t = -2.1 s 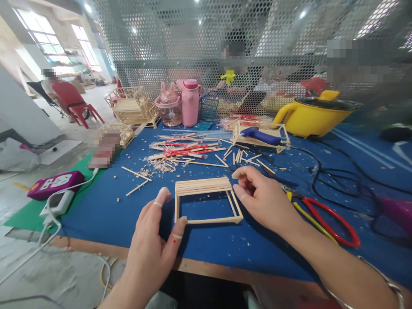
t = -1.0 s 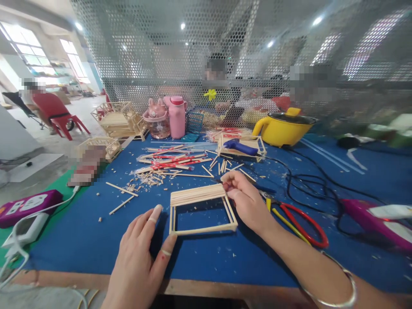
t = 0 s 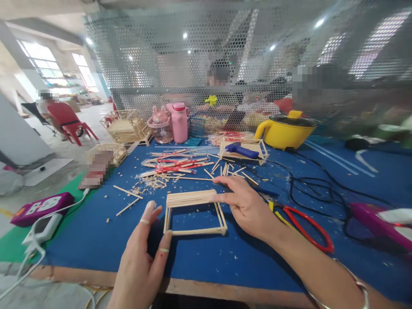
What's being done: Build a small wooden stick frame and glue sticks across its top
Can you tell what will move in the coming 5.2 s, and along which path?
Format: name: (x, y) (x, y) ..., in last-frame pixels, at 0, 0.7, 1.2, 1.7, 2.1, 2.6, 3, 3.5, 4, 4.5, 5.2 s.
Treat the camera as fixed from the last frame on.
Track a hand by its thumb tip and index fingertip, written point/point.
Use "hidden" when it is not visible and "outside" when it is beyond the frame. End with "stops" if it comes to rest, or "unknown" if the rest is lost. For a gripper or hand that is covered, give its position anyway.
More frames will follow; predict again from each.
thin wooden stick: hidden hidden hidden hidden hidden (214, 178) (214, 176) (200, 211) (199, 209) (198, 207) (192, 206)
left hand: (166, 233)/(152, 202) (161, 227)/(153, 196) (151, 171)/(157, 165) (179, 174)/(178, 169) (178, 168)/(183, 156) (171, 164)/(175, 157) (148, 170)/(150, 183) (159, 221)/(148, 195) (162, 225)/(142, 194) (163, 227)/(146, 194) (165, 226)/(152, 197)
right hand: (236, 198)/(211, 201) (243, 172)/(239, 162) (252, 184)/(243, 186) (254, 181)/(250, 189) (244, 174)/(239, 175) (235, 178)/(229, 179) (236, 179)/(235, 188) (227, 208)/(235, 213) (225, 209)/(232, 216) (223, 207)/(230, 214) (224, 205)/(226, 211)

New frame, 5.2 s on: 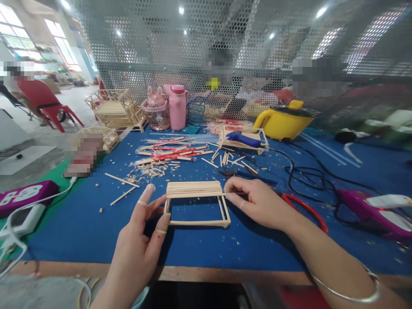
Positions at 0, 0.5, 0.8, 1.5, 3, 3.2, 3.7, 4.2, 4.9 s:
thin wooden stick: (196, 195) (197, 195) (197, 195) (198, 191) (213, 148) (221, 156) (214, 144) (247, 166) (197, 132)
blue-handled cutting pliers: (235, 175) (235, 175) (235, 175) (235, 175) (252, 146) (248, 112) (233, 113) (244, 117) (216, 155)
left hand: (167, 215)/(153, 185) (166, 215)/(152, 183) (167, 218)/(164, 187) (174, 215)/(166, 183) (201, 157)/(206, 159) (212, 163)/(217, 167) (206, 154)/(215, 160) (235, 173)/(230, 190) (192, 143)/(196, 156)
right hand: (229, 194)/(231, 200) (226, 194)/(230, 200) (228, 195)/(230, 201) (232, 189)/(232, 196) (259, 159)/(262, 167) (268, 135)/(271, 150) (239, 153)/(233, 145) (233, 143)/(224, 145) (233, 179)/(212, 147)

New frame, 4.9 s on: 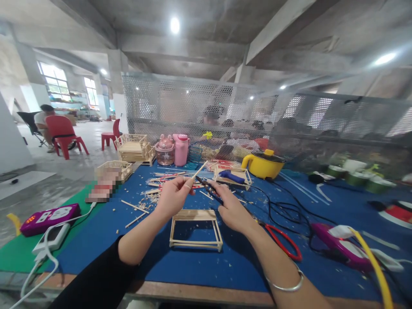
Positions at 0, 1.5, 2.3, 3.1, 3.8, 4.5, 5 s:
thin wooden stick: (197, 173) (193, 186) (202, 207) (194, 221) stops
blue-handled cutting pliers: (209, 188) (222, 184) (223, 205) stops
left hand: (194, 179)/(196, 188) (190, 180)/(192, 192) (191, 197)/(198, 183) (172, 233)/(165, 208) (172, 234)/(167, 210) (170, 232)/(160, 210) (170, 231)/(161, 208)
right hand: (222, 208)/(206, 182) (232, 199)/(227, 186) (216, 208)/(213, 212) (214, 223)/(213, 227) (215, 222)/(215, 219) (220, 208)/(220, 214) (220, 211)/(227, 225)

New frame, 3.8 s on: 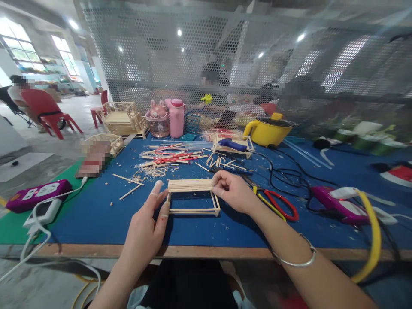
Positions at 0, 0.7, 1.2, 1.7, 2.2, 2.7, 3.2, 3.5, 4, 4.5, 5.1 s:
thin wooden stick: (191, 189) (191, 190) (191, 190) (201, 189) (202, 189) (177, 145) (176, 166) (178, 168) (179, 168) (179, 169) (174, 161)
blue hot glue gun: (232, 145) (232, 145) (232, 145) (232, 145) (231, 144) (243, 132) (255, 149) (248, 182) (242, 182) (243, 182) (242, 176)
left hand: (167, 203)/(161, 181) (165, 202)/(154, 181) (165, 201)/(155, 179) (193, 194)/(189, 194) (193, 189)/(192, 192) (182, 152)/(179, 151) (182, 170)/(182, 172) (182, 177)/(184, 175) (182, 178)/(184, 176) (182, 179)/(183, 177) (176, 165)/(177, 171)
right hand: (213, 190)/(214, 187) (220, 176)/(219, 182) (220, 179)/(226, 192) (222, 170)/(229, 188) (230, 150)/(236, 140) (238, 141)/(240, 138) (253, 171)/(245, 164) (250, 189)/(249, 200) (244, 190)/(250, 203) (244, 190)/(248, 196) (241, 186)/(241, 192)

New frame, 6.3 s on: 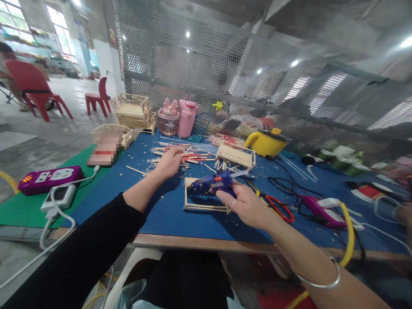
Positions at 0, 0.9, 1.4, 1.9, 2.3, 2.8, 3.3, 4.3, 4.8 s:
thin wooden stick: (185, 151) (186, 153) (200, 156) (216, 173) (226, 185) (207, 187) (206, 190) (212, 189) (219, 190)
blue hot glue gun: (213, 185) (228, 185) (252, 150) (243, 152) stops
left hand: (179, 158)/(186, 155) (180, 158)/(186, 155) (196, 160)/(198, 154) (210, 170)/(219, 160) (216, 183)/(232, 174) (169, 194)/(163, 171) (182, 200)/(175, 175) (203, 190)/(210, 172) (209, 191)/(225, 176)
right hand: (216, 190)/(208, 182) (232, 192)/(229, 197) (254, 154)/(254, 148) (233, 173)/(228, 172) (235, 185)/(235, 188) (230, 190)/(231, 196) (228, 190)/(229, 195) (224, 192)/(228, 190) (235, 181)/(233, 185)

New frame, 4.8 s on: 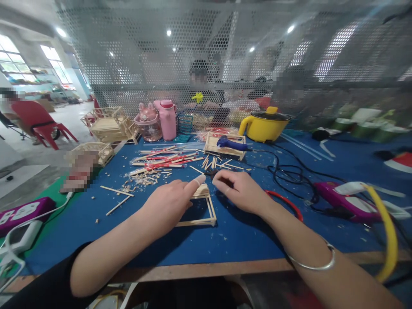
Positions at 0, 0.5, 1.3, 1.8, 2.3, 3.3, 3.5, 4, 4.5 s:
partly slatted wooden stick frame: (195, 207) (195, 205) (195, 205) (178, 206) (177, 210) (190, 203) (189, 200) (182, 204) (192, 205)
thin wooden stick: (199, 197) (199, 194) (198, 193) (170, 198) (165, 200) (182, 196) (182, 196) (182, 196) hidden
left hand: (186, 200)/(201, 179) (186, 197)/(201, 181) (184, 196)/(194, 177) (151, 226)/(140, 205) (152, 228)/(159, 221) (154, 228)/(147, 206) (159, 227)/(149, 204) (174, 222)/(162, 188) (213, 231)/(204, 189)
right hand: (216, 183)/(215, 188) (212, 197)/(204, 182) (213, 199)/(199, 177) (180, 202)/(183, 204) (168, 198)/(175, 202) (217, 179)/(213, 177) (219, 216)/(209, 197) (216, 227)/(213, 212) (220, 228)/(214, 213)

